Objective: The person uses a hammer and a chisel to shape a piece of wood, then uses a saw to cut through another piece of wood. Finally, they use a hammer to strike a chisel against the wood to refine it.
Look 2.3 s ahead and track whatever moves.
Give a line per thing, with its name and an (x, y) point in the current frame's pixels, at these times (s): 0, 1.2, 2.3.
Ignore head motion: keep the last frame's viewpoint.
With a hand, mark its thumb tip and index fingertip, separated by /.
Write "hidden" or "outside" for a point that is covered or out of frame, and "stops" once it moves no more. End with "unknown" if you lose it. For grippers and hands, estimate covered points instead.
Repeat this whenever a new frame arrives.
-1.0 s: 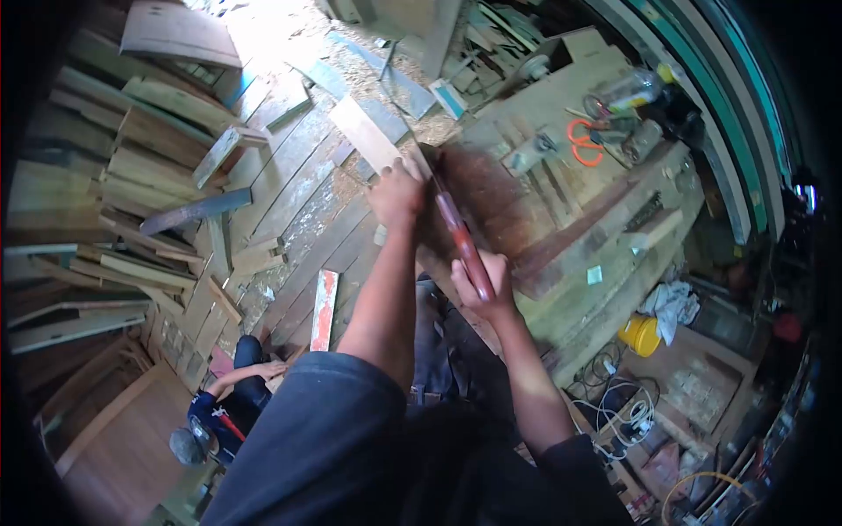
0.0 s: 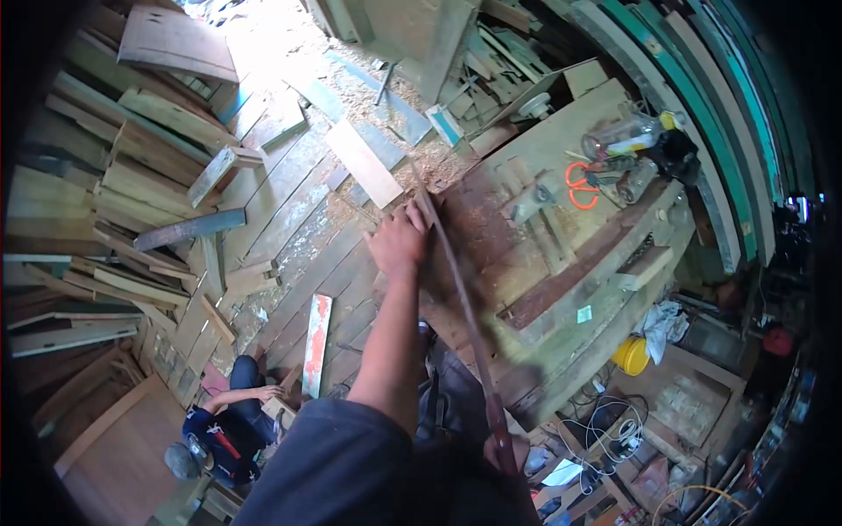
hand saw with red handle: (468, 313) (472, 332) (471, 297)
right hand: (482, 434)/(485, 426) (489, 427)/(491, 415) (479, 384)/(479, 377)

